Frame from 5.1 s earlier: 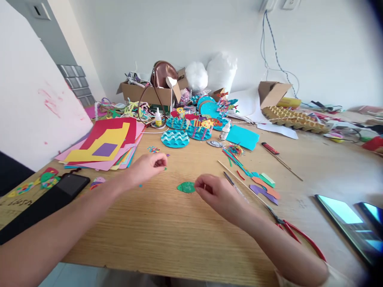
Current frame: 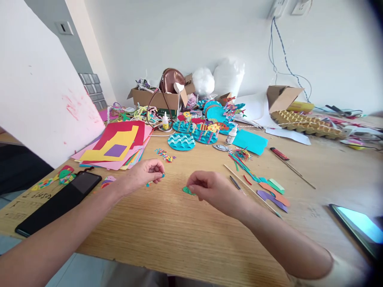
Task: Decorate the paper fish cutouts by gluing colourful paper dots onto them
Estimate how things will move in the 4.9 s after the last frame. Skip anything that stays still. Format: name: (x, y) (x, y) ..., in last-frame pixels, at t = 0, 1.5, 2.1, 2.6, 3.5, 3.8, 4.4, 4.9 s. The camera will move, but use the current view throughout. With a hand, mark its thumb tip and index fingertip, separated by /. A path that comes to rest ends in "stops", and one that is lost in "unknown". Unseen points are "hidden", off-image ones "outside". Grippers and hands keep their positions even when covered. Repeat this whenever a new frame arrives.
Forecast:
blue paper dot: (163, 175) (166, 175) (178, 178) (188, 178) hidden hidden hidden hidden
left hand: (163, 175)/(161, 173) (166, 176)/(166, 171) (177, 178)/(178, 173) (175, 182)/(180, 181) (181, 194)/(186, 196) stops
right hand: (193, 188)/(189, 192) (170, 175)/(169, 178) (182, 178)/(181, 182) (192, 178)/(189, 181) (192, 183)/(189, 187) (191, 183)/(189, 186) (191, 184)/(191, 186) (194, 180)/(191, 182)

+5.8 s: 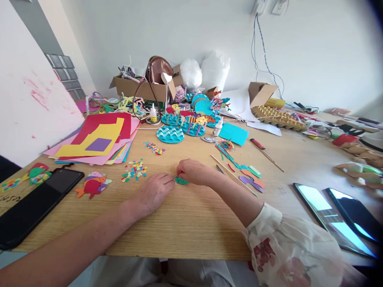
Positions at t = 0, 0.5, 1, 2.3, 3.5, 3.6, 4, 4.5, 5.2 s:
left hand: (171, 185)/(175, 187) (171, 186)/(176, 187) (165, 180)/(173, 179) (139, 158)/(142, 161) (143, 166)/(144, 169) (143, 166)/(144, 169) (151, 165)/(150, 168) (178, 176)/(175, 177) (169, 178)/(172, 180)
right hand: (183, 175)/(178, 178) (182, 175)/(178, 178) (192, 179)/(188, 185) (205, 227)/(204, 240) (205, 228)/(205, 240) (205, 227)/(205, 240) (206, 207)/(202, 216) (182, 177)/(179, 178) (187, 175)/(183, 179)

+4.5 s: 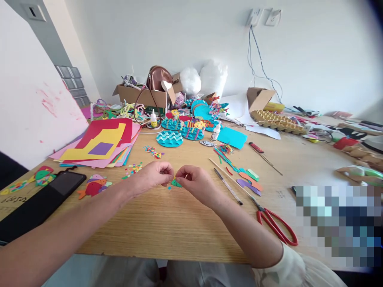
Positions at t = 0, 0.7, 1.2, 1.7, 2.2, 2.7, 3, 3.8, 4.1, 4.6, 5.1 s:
left hand: (175, 179)/(172, 179) (167, 180)/(169, 183) (168, 182)/(173, 187) stops
right hand: (178, 179)/(176, 181) (184, 178)/(180, 182) (181, 180)/(179, 184) (180, 180)/(178, 183) (179, 180)/(178, 183) (181, 178)/(179, 181) (182, 179)/(179, 183) (184, 178)/(179, 182) (181, 180)/(177, 184) (183, 178)/(178, 182) (186, 176)/(180, 180)

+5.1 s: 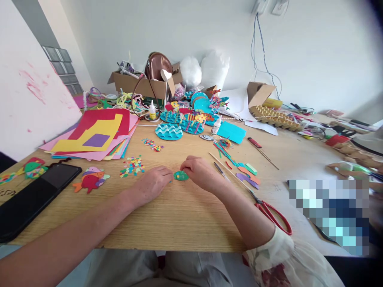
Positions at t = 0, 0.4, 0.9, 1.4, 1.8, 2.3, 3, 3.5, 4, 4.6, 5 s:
left hand: (168, 179)/(173, 181) (167, 176)/(174, 179) (157, 205)/(156, 215) (122, 162)/(125, 165) (131, 165)/(133, 167) (132, 164)/(133, 167) (130, 162)/(133, 165) (126, 165)/(128, 168) (132, 165)/(133, 167) (132, 160)/(131, 163) (137, 162)/(132, 164)
right hand: (186, 169)/(181, 174) (192, 182)/(191, 190) (190, 212)/(188, 224) (188, 219)/(184, 229) (189, 217)/(183, 224) (188, 218)/(181, 224) (188, 218)/(180, 223) (187, 219)/(180, 223) (187, 217)/(181, 224) (187, 218)/(180, 224) (180, 199)/(174, 209)

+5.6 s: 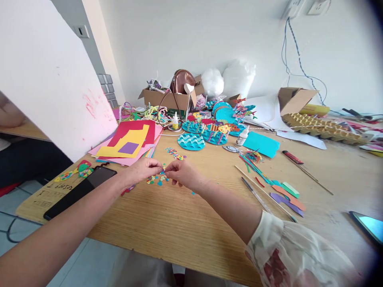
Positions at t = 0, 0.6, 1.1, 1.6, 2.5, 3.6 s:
blue paper dot: (163, 171) (160, 183) stops
left hand: (164, 170)/(161, 175) (164, 172)/(159, 178) (166, 174)/(162, 180) (167, 174)/(161, 181) (172, 183)/(169, 187) (170, 184)/(169, 187)
right hand: (167, 175)/(165, 175) (168, 177)/(167, 178) (168, 179)/(166, 180) (171, 178)/(171, 180) (207, 190)/(205, 192) (206, 188)/(204, 189)

